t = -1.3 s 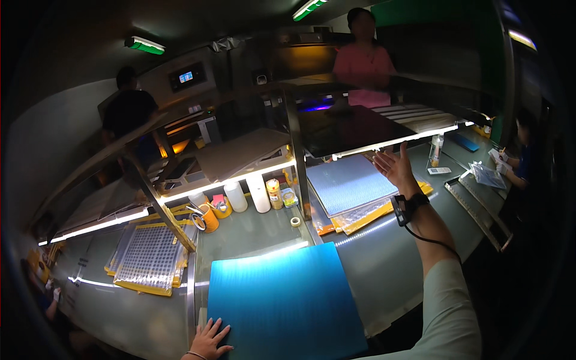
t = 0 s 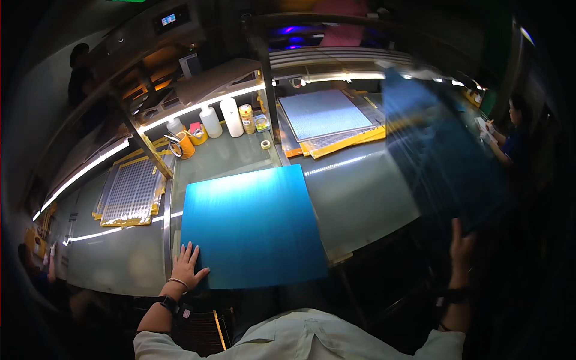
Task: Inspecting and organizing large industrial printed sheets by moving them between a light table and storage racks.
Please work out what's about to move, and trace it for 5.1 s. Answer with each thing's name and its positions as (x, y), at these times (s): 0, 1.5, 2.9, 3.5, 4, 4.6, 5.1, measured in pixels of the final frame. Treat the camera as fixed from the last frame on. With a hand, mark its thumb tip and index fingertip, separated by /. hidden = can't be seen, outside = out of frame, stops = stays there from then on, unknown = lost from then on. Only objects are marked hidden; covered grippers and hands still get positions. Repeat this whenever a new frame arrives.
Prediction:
blue panel: (441, 162) (378, 200) stops
clear film with black printed pattern: (441, 162) (379, 187) (360, 212) (248, 226) (245, 225) (250, 234) (248, 233)
left hand: (208, 272)/(196, 247) (340, 234)/(336, 212) (306, 193)/(305, 198) (183, 217)/(187, 215) (184, 216)/(188, 214) (194, 199)/(187, 191) (191, 201)/(196, 186)
right hand: (457, 222)/(463, 212) (400, 231)/(397, 235) (422, 264)/(430, 251) (328, 277)/(332, 277) (327, 277)/(333, 277) (335, 281)/(338, 260) (335, 280)/(336, 258)

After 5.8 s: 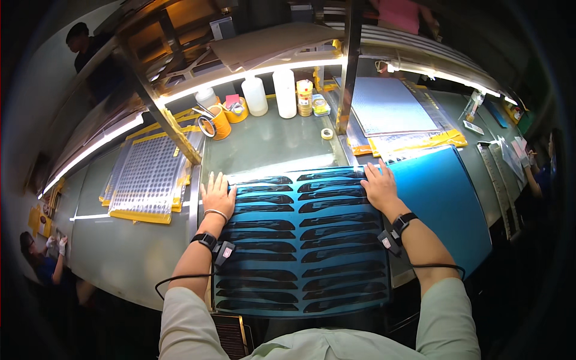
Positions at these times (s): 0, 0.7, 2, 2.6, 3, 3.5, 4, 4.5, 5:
blue panel: (298, 241) (298, 241) (298, 241) (292, 248) (294, 196) (294, 236) stops
blue panel: (445, 207) (445, 207) (445, 207) (445, 207) (445, 207) (445, 207) (436, 214) (466, 237) (445, 233)
clear film with black printed pattern: (298, 241) (285, 238) (283, 234) (295, 252) hidden hidden hidden hidden hidden
clear film with black printed pattern: hidden hidden hidden hidden hidden hidden hidden (466, 237) (449, 234)
left hand: (235, 189)/(225, 177) (227, 187)/(211, 175) (198, 294)/(208, 307) (184, 293)/(187, 300) (223, 338)/(174, 277) (286, 290)/(269, 260) (288, 289)/(272, 255) (389, 225)/(422, 224) (382, 232)/(413, 236)
right hand: (364, 183)/(366, 168) (378, 279)/(387, 250) (395, 291)/(389, 278) (386, 276)/(377, 272) (425, 114)/(408, 104) (440, 196)/(454, 188) (478, 249)/(475, 252) (513, 276)/(514, 263) (397, 317)/(411, 299)

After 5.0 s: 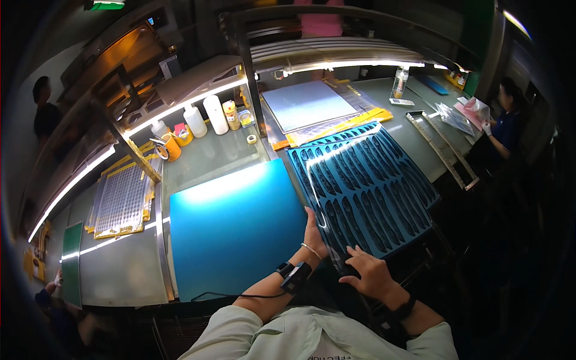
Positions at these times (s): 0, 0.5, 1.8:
blue panel: (364, 193) (356, 203) (368, 191)
clear film with black printed pattern: (367, 193) (377, 180) (244, 230)
left hand: (306, 206)/(339, 206) (327, 199)/(333, 209) (174, 227)/(179, 224)
right hand: (341, 280)/(351, 261) (396, 207)/(394, 213) (344, 269)/(342, 268)

